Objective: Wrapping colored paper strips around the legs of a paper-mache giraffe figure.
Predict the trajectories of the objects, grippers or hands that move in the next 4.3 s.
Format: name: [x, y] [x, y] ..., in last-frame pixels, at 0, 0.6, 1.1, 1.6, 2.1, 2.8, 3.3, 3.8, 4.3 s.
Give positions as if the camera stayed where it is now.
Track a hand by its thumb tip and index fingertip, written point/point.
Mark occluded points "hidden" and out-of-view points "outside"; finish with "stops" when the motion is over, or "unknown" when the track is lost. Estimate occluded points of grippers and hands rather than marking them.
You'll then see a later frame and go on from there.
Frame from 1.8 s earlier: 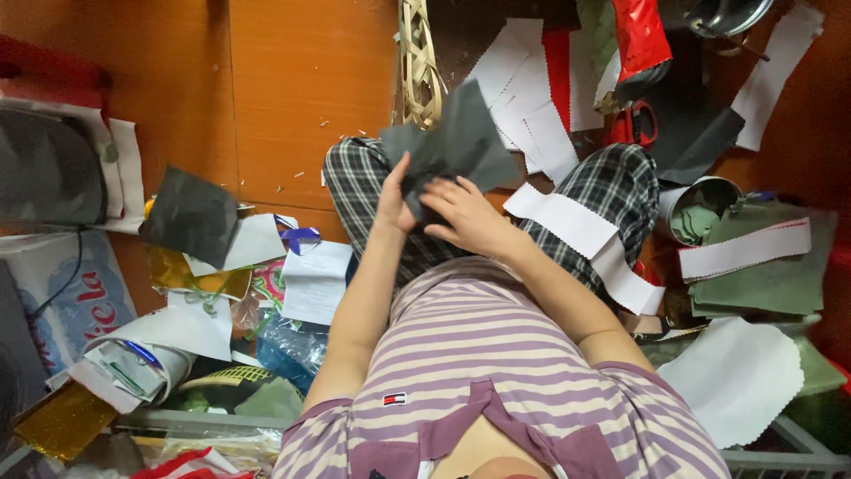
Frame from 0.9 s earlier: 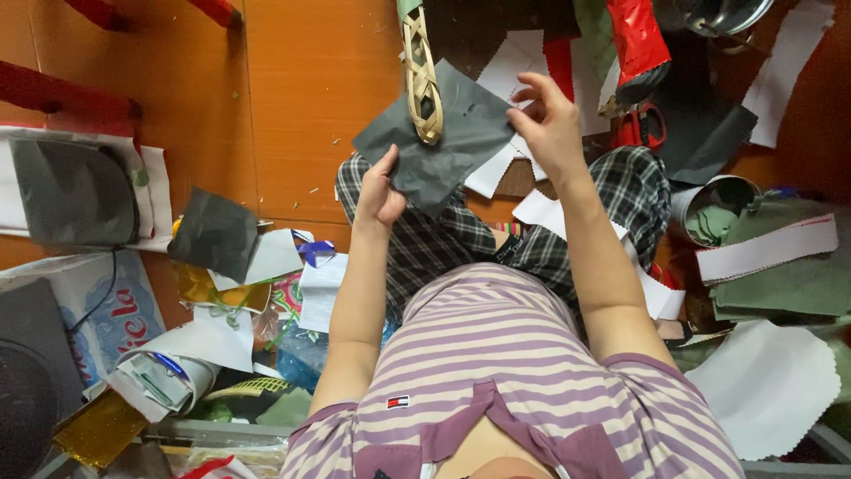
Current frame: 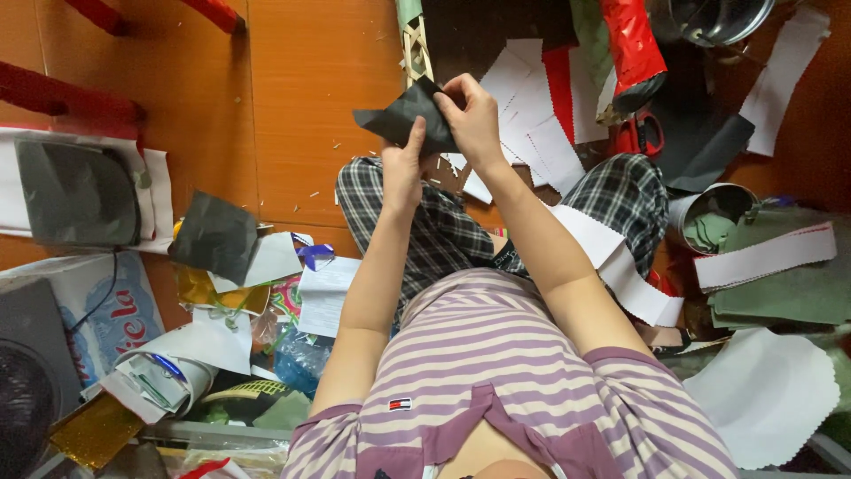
black paper sheet: [415, 120] [433, 150] [444, 145] [438, 140] [431, 142] [425, 152] [418, 149] [419, 139] [414, 122]
red paper strip with white back: [596, 242] [596, 242] [596, 242] [596, 242] [596, 242] [596, 242] [596, 242] [586, 234] [736, 25]
paper-mache giraffe figure: [415, 47] [406, 67] [405, 69] [410, 68] [409, 67] [407, 72] [407, 87] [405, 79] outside
left hand: [421, 125]/[423, 126] [425, 103]/[408, 91] [440, 114]/[419, 99] [438, 112]/[426, 99] [431, 105]/[427, 99] [436, 109]/[427, 97] [425, 106]/[424, 110] [396, 93]/[421, 98] [400, 72]/[415, 74]
right hand: [439, 97]/[442, 98] [433, 117]/[437, 114] [491, 117]/[490, 103] [443, 127]/[448, 122] [435, 118]/[436, 111] [427, 114]/[418, 108] [514, 189]/[521, 184] [527, 196]/[535, 204] outside

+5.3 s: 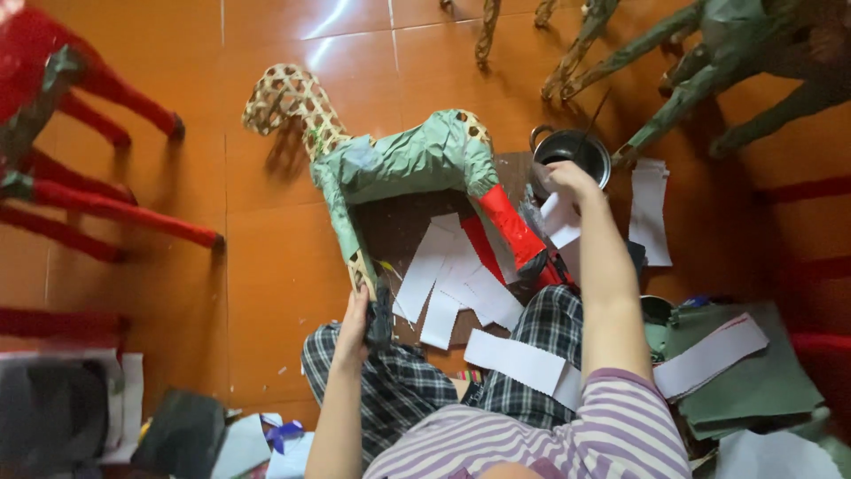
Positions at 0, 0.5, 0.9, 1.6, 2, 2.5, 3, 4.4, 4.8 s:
black paper sheet: [379, 321] [351, 301] [348, 312] stops
red paper strip with white back: [558, 217] [485, 282] [439, 301] [444, 273] [441, 269] [441, 275] [439, 279] [422, 274] [302, 262]
paper-mache giraffe figure: [399, 160] [386, 152] [389, 152] [389, 152] [389, 152] [387, 161] [396, 190] [350, 225] [344, 227]
left hand: [364, 283]/[358, 284] [341, 251]/[352, 256] [321, 295]/[337, 293] [357, 267]/[358, 273] [356, 273]/[351, 275] [359, 272]/[357, 268] [363, 277]/[372, 276] [383, 294]/[357, 281] [309, 244]/[261, 248]
right hand: [545, 179]/[536, 176] [427, 275]/[409, 254] [389, 284]/[373, 267] [405, 269]/[395, 290] [387, 271]/[393, 265] [389, 277]/[400, 270] [410, 270]/[412, 268] [363, 290]/[373, 286] [351, 299]/[375, 250]

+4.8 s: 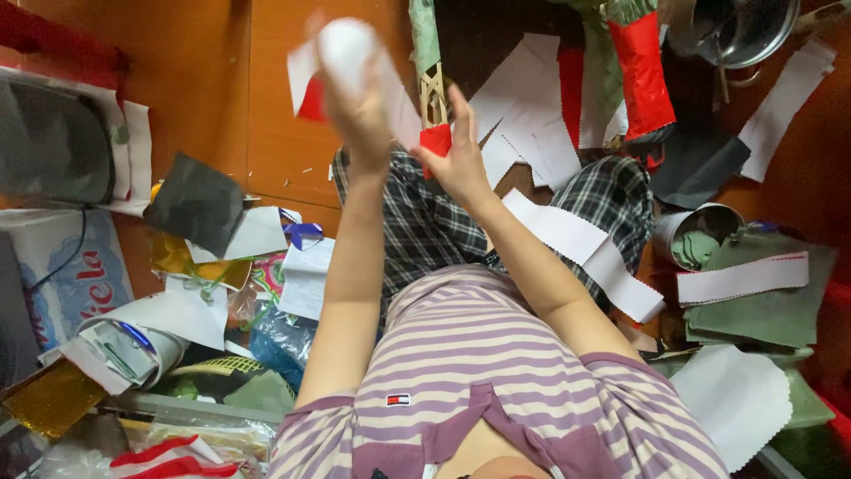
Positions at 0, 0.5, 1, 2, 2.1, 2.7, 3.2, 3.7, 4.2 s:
red paper strip with white back: [379, 93] [486, 110] [483, 107] [437, 104] [406, 99] [504, 69] [492, 79] [455, 106] [384, 92]
paper-mache giraffe figure: [425, 37] [418, 35] outside outside outside outside outside outside outside
left hand: [371, 52]/[307, 42] [440, 119]/[397, 87] [448, 125]/[410, 99] [441, 127]/[378, 86] [403, 107]/[333, 79] [500, 112]/[498, 42] [440, 115]/[423, 94] [458, 146]/[425, 102] [367, 66]/[300, 40]
right hand: [409, 146]/[456, 86] [457, 126]/[449, 133] [464, 126]/[459, 151] [419, 101]/[426, 87] [419, 96]/[425, 86] [439, 103]/[447, 92] [553, 61]/[557, 72] [409, 88]/[422, 102] [418, 78]/[421, 75]

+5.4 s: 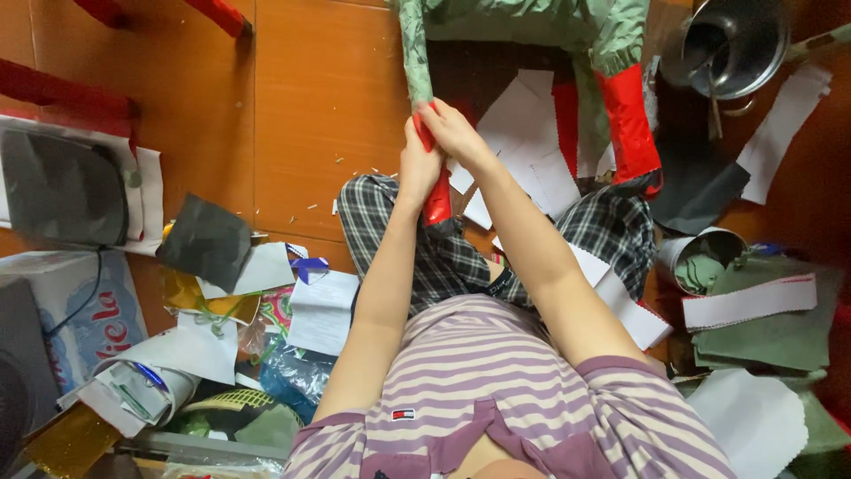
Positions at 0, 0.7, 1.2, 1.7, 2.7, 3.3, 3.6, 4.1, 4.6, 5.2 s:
red paper strip with white back: [436, 180] [424, 152] [425, 109] [433, 158] [419, 151] [409, 164] [408, 155] [423, 149] [417, 146] [412, 145]
paper-mache giraffe figure: [512, 17] [506, 2] outside outside [517, 4] [494, 8] [492, 4] outside outside outside
thin glue stick: [714, 104] [714, 104] [714, 104] [714, 104] [754, 114] [701, 91] [587, 103] [412, 130] [563, 71] [701, 106]
left hand: [441, 136]/[420, 118] [379, 55]/[333, 4] [428, 83]/[406, 74] [442, 116]/[406, 80] [408, 96]/[374, 58] [386, 91]/[384, 74] [376, 87]/[374, 66] [335, 80]/[369, 55] [335, 85]/[375, 52] [352, 75]/[394, 52]
right hand: [423, 106]/[414, 114] [408, 105]/[432, 67] [441, 78]/[449, 97] [399, 73]/[418, 80] [726, 114]/[723, 113] [711, 146]/[704, 142] [620, 145]/[609, 130] [460, 162]/[446, 147] [568, 107]/[561, 70] [485, 88]/[487, 86]

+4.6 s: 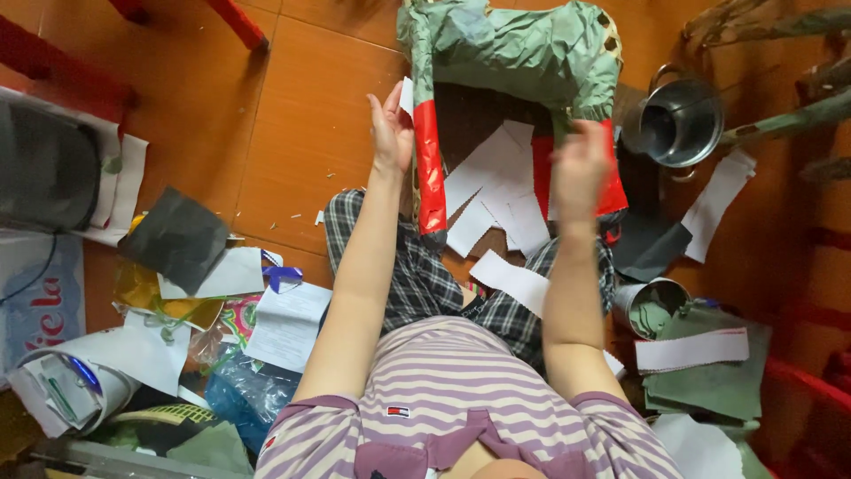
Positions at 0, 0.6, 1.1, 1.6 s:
thin glue stick: [569, 117] [671, 168] stops
left hand: [367, 98]/[406, 80] [388, 92]/[424, 82] [418, 88]/[437, 84] [380, 94]/[410, 93]
right hand: [568, 149]/[566, 118] [501, 123]/[501, 122] [426, 108]/[431, 111] [439, 103]/[421, 120]

